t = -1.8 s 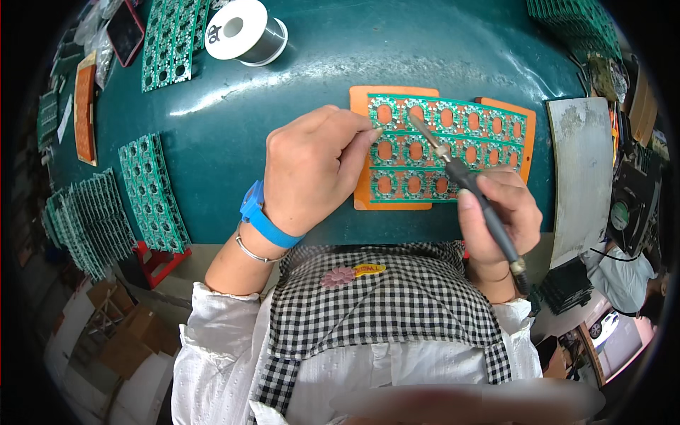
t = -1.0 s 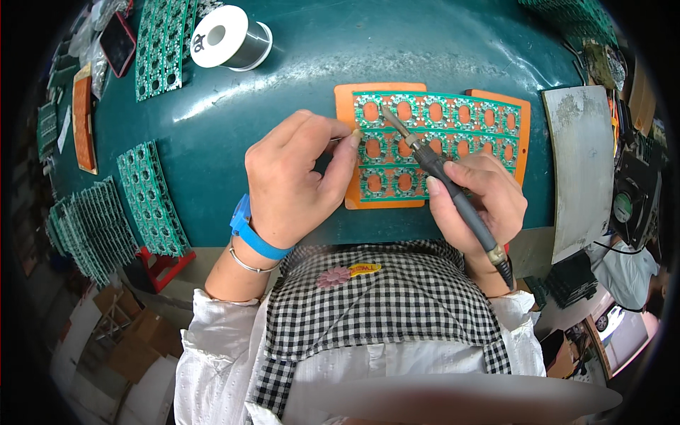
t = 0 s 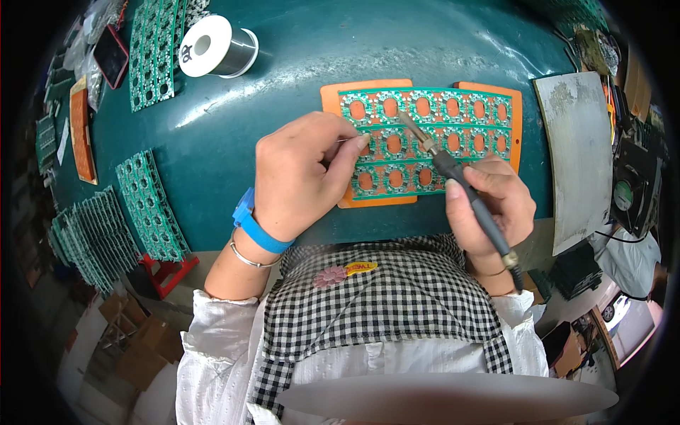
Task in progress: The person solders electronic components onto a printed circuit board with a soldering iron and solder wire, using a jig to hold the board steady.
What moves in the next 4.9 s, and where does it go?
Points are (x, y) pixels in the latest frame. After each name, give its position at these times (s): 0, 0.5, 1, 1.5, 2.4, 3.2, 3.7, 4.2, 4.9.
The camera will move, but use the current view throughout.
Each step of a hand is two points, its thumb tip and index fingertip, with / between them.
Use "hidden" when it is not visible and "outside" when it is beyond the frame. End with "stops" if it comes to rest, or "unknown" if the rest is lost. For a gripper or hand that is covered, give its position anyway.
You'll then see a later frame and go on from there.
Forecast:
black-handled soldering iron: (463, 185) (470, 176) (466, 174) (484, 179) (506, 182) (488, 175) (504, 182) (515, 187) (510, 174)
thin solder wire strand: (369, 135) (384, 115) (384, 109) (398, 121) hidden (411, 113) (428, 122) (426, 131) (432, 108)
left hand: (358, 137)/(357, 132) (372, 121)/(370, 116) (374, 114)/(374, 108) (388, 124)/(394, 114) (90, 218)/(108, 173) (402, 118)/(405, 110) (417, 125)/(421, 119) (413, 131)/(407, 129) (425, 113)/(422, 109)
right hand: (449, 180)/(470, 173) (460, 173)/(478, 165) (455, 172)/(474, 164) (476, 178)/(494, 174) (503, 182)/(520, 176) (476, 173)/(496, 168) (498, 180)/(517, 177) (507, 183)/(524, 183) (501, 171)/(516, 167)

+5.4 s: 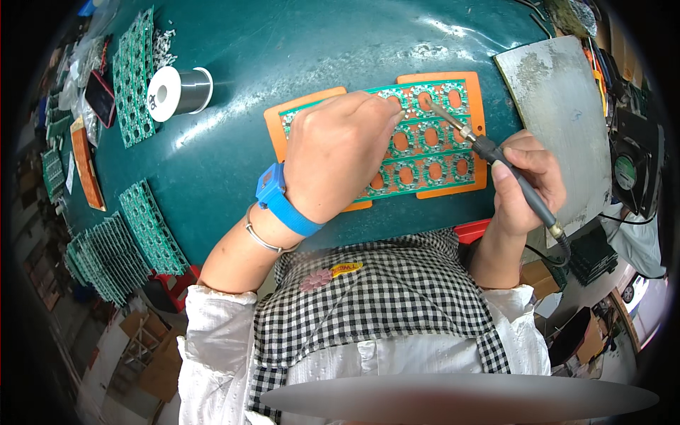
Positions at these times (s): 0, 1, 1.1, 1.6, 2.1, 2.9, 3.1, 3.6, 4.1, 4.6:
black-handled soldering iron: (500, 163) (505, 158) (503, 156) (508, 160) (509, 163) (526, 162) (522, 159) (518, 157) (540, 179) (516, 186)
thin solder wire strand: (405, 110) (414, 103) (413, 102) (421, 119) (432, 112) (466, 72) (437, 95) (437, 96) (429, 144) (437, 131)
left hand: (393, 120)/(393, 114) (405, 111)/(401, 106) (405, 111)/(401, 107) (407, 119)/(405, 117) (420, 113)/(417, 109) (441, 67)/(437, 65) (427, 94)/(424, 91) (430, 103)/(418, 103) (419, 147)/(422, 143) (428, 137)/(424, 133)
right hand: (493, 163)/(509, 158) (500, 155)/(513, 150) (497, 154)/(509, 147) (501, 158)/(514, 154) (503, 163)/(515, 157) (525, 162)/(537, 157) (517, 159)/(529, 152) (511, 158)/(525, 150) (539, 184)/(552, 175) (511, 187)/(522, 181)

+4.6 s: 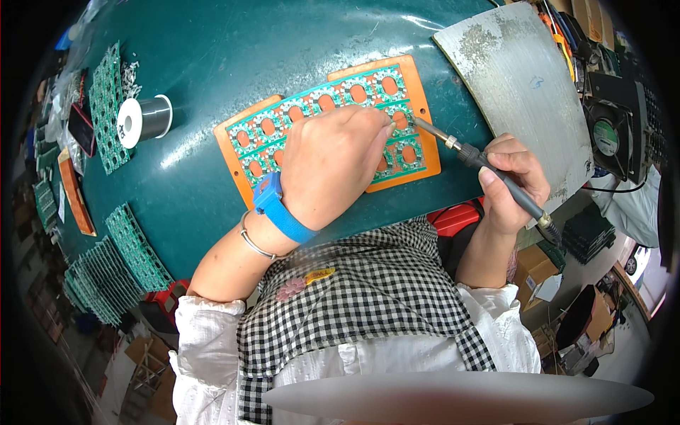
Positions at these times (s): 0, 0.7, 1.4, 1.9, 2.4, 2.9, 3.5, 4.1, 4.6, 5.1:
black-handled soldering iron: (488, 168) (491, 170) (587, 54) (545, 63) (502, 189) (491, 177) (477, 178) (476, 170) (468, 173) (458, 180)
thin solder wire strand: (394, 123) (395, 153) (378, 175) (343, 156) (342, 156) (388, 139) (400, 147) (383, 137) (389, 144) (376, 144)
left hand: (386, 130)/(381, 127) (385, 158)/(374, 159) (368, 172)/(359, 173) (335, 159)/(333, 158) (334, 159)/(330, 158) (377, 144)/(376, 139) (388, 149)/(390, 144) (372, 146)/(371, 141) (377, 147)/(379, 142) (362, 150)/(365, 143)
right hand: (482, 170)/(493, 161) (485, 172)/(497, 164) (573, 43)/(588, 45) (536, 42)/(548, 43) (486, 175)/(501, 168) (483, 175)/(495, 170) (475, 178)/(487, 172) (473, 169)/(484, 163) (465, 174)/(478, 168) (453, 181)/(466, 173)

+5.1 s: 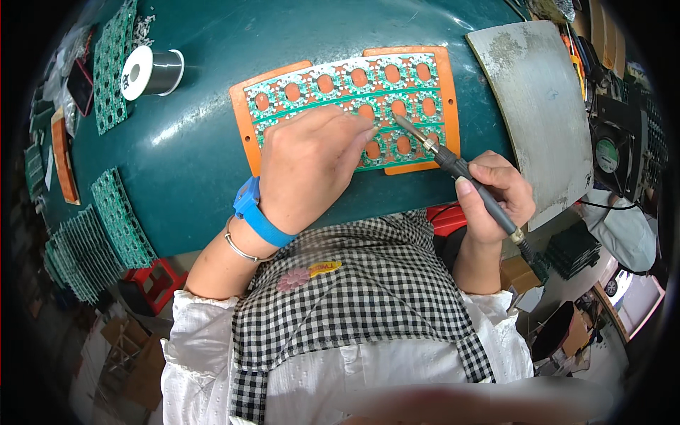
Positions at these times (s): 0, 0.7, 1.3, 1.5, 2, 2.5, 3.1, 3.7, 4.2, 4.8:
black-handled soldering iron: (465, 177) (458, 172) (459, 174) (444, 180) (440, 178) (426, 176) (422, 176) (405, 189) (426, 182) (440, 180)
thin solder wire strand: (380, 126) (360, 123) (360, 138) (341, 135) (348, 146) (329, 130) (336, 138) (326, 139) (308, 148) (293, 150)
left hand: (364, 131)/(369, 124) (348, 127)/(347, 124) (342, 141)/(345, 134) (328, 138)/(331, 131) (330, 147)/(330, 142) (318, 135)/(318, 127) (322, 142)/(323, 135) (313, 142)/(314, 134) (297, 154)/(292, 149) (288, 158)/(284, 155)
right hand: (459, 178)/(476, 171) (454, 172)/(470, 164) (455, 176)/(474, 172) (441, 181)/(460, 173) (437, 182)/(458, 177) (420, 175)/(440, 169) (415, 177)/(436, 173) (399, 187)/(420, 182) (423, 181)/(440, 175) (434, 185)/(455, 178)

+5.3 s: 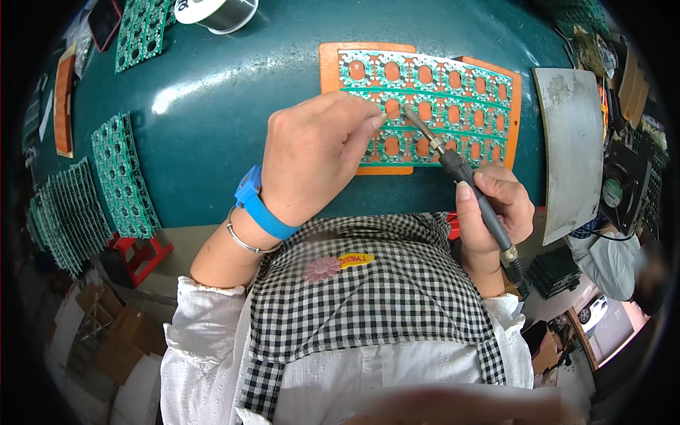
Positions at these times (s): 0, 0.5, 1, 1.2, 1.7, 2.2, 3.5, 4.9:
black-handled soldering iron: (465, 182) (472, 186) (447, 191) (467, 186) (437, 180) (452, 182) (428, 186) (602, 117)
thin solder wire strand: (388, 115) (365, 132) (376, 132) (357, 134) (360, 115) (353, 131) (347, 118) (356, 148)
left hand: (370, 117)/(376, 110) (348, 135)/(355, 125) (358, 132)/(368, 123) (342, 138)/(339, 136) (347, 117)/(349, 111) (337, 134)/(338, 129) (334, 121)/(336, 115) (347, 148)/(344, 146)
right hand: (458, 179)/(480, 179) (466, 187)/(491, 185) (438, 192)/(462, 187) (460, 190)/(482, 185) (426, 183)/(453, 179) (443, 187)/(469, 182) (417, 185)/(442, 181) (602, 102)/(608, 106)

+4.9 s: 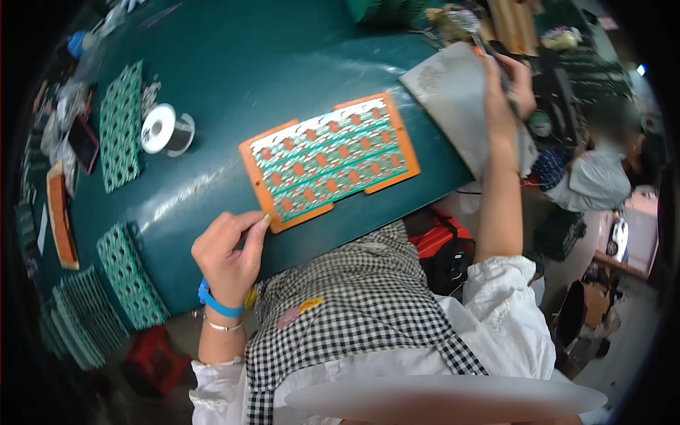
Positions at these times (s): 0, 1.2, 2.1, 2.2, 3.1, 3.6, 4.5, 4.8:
black-handled soldering iron: (499, 72) (341, 227) (344, 251) (343, 252) (358, 237) (351, 238) (378, 236) (387, 229)
thin solder wire strand: (269, 216) (271, 195) (273, 224) (275, 223) (281, 216) (286, 211) (298, 225) (300, 212)
left hand: (263, 218)/(259, 218) (262, 201)/(260, 196) (265, 234)/(261, 230) (267, 234)/(262, 229) (273, 225)/(269, 221) (277, 221)/(274, 213) (290, 229)/(288, 224) (288, 220)/(287, 215)
right hand: (491, 59)/(501, 57) (337, 235)/(347, 226) (343, 263)/(354, 252) (339, 264)/(351, 252) (352, 245)/(365, 232) (344, 245)/(355, 233) (371, 240)/(384, 230) (382, 232)/(395, 221)

